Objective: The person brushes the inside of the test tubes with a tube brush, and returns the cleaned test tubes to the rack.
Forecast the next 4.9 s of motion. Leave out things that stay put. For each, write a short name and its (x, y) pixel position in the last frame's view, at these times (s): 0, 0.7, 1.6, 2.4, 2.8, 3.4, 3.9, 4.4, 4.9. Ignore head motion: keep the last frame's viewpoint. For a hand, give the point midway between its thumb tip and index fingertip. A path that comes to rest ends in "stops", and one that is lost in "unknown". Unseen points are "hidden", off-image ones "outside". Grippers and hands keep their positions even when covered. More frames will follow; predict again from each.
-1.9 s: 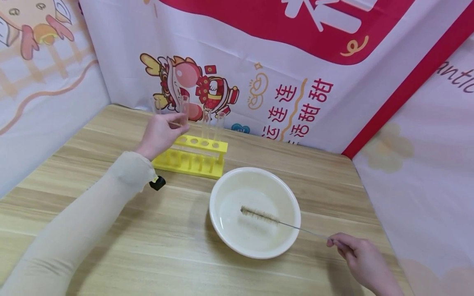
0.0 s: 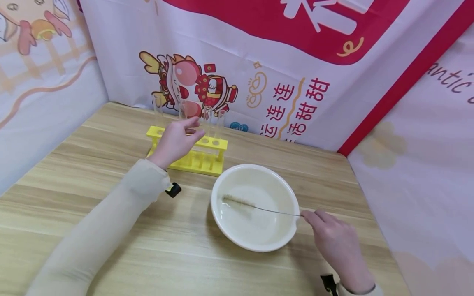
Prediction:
wire tube brush: (273, 211) (276, 206) (286, 204) (281, 209) (274, 210) (271, 202) (267, 194) (258, 191) (235, 188)
clear glass test tube: (205, 135) (207, 125) (195, 167) (200, 176) (199, 178) (204, 173) (206, 171) (213, 174) (229, 183)
left hand: (200, 124) (208, 118) (204, 175) (209, 181) (211, 183) (219, 177) (222, 176) (229, 178) (244, 186)
right hand: (302, 214) (311, 224) (328, 228) (324, 229) (317, 227) (312, 220) (309, 208) (302, 205) (278, 207)

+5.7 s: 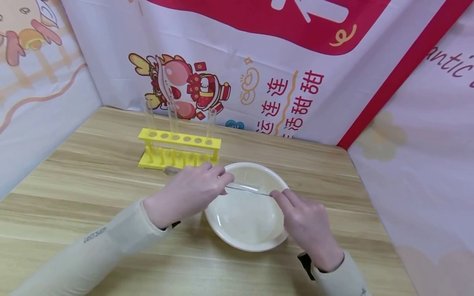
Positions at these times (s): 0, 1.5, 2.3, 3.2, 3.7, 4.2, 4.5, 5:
wire tube brush: (224, 186) (231, 189) (241, 195) (254, 200) (259, 201) (262, 202) stops
clear glass test tube: (213, 180) (219, 183) (215, 185) (210, 183) (207, 182) (203, 181) stops
left hand: (225, 189) (221, 184) (218, 188) (213, 184) (211, 183) (208, 183) stops
right hand: (278, 196) (275, 213) (282, 215) (291, 218) (295, 219) (298, 220) (300, 221) (302, 222)

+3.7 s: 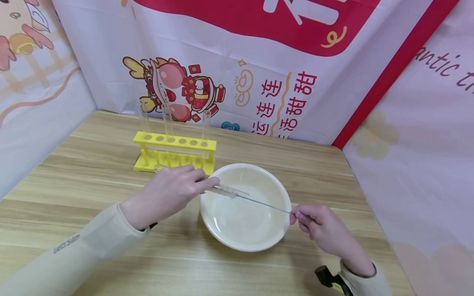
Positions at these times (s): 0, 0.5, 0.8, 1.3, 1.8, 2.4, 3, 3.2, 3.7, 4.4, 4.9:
wire tube brush: (254, 201) (257, 202) (259, 203) (261, 204) (261, 205) (256, 206) (252, 207) (251, 207) (247, 205) (231, 199) (224, 194)
clear glass test tube: (201, 183) (198, 183) (198, 183) (197, 183) (196, 186) (193, 186) (191, 187) (190, 187) (192, 187) (200, 188) (216, 190)
left hand: (206, 184) (203, 184) (203, 184) (202, 186) (201, 188) (201, 189) (198, 190) (197, 189) (197, 190) (204, 193) (219, 196)
right hand: (290, 218) (293, 219) (294, 220) (296, 221) (299, 221) (302, 218) (304, 218) (301, 215) (296, 212) (279, 201) (273, 198)

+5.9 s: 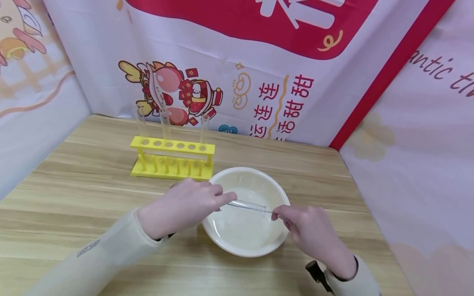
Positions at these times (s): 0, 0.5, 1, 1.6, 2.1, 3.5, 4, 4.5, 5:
wire tube brush: (229, 204) (242, 203) (253, 203) (260, 205) (262, 207) (264, 210) (262, 211) (258, 212) (234, 214)
clear glass test tube: (218, 198) (211, 193) (204, 190) (198, 188) (195, 188) (192, 190) (192, 192) (192, 193) (209, 201)
left hand: (222, 203) (215, 197) (207, 192) (203, 192) (200, 194) (197, 197) (198, 193) (198, 196) (214, 205)
right hand: (276, 216) (284, 217) (288, 217) (295, 220) (299, 222) (303, 224) (304, 218) (304, 218) (280, 218)

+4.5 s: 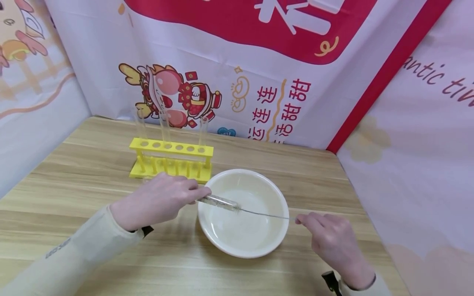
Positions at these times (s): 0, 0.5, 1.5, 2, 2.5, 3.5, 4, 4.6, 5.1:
wire tube brush: (256, 213) (232, 214) (222, 207) (227, 208) (237, 210) (252, 208) (257, 209) (261, 210) (268, 214)
clear glass test tube: (190, 193) (208, 202) (209, 201) (208, 199) (200, 196) (196, 191) stops
left hand: (197, 196) (212, 206) (213, 203) (211, 202) (205, 200) (201, 192) (200, 192) stops
right hand: (301, 219) (278, 217) (268, 217) (272, 226) (275, 229) (289, 224) (292, 224) (297, 226) (305, 229)

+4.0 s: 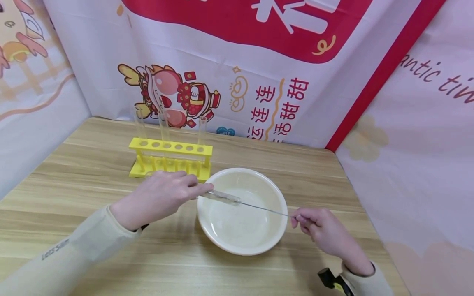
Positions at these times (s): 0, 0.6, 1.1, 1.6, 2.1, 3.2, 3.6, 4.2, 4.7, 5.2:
wire tube brush: (256, 206) (260, 208) (266, 212) (295, 216) (286, 221) (276, 224) (275, 225) (268, 224) stops
clear glass test tube: (193, 188) (190, 189) (191, 189) (181, 181) (189, 176) (184, 118) (187, 122) (189, 140) (189, 144) (189, 143)
left hand: (198, 190) (196, 191) (196, 192) (186, 186) (195, 186) (186, 117) (189, 121) (190, 136) (190, 140) (191, 142)
right hand: (290, 222) (295, 223) (304, 226) (333, 232) (327, 236) (316, 239) (313, 239) (306, 236) (301, 236) (301, 234)

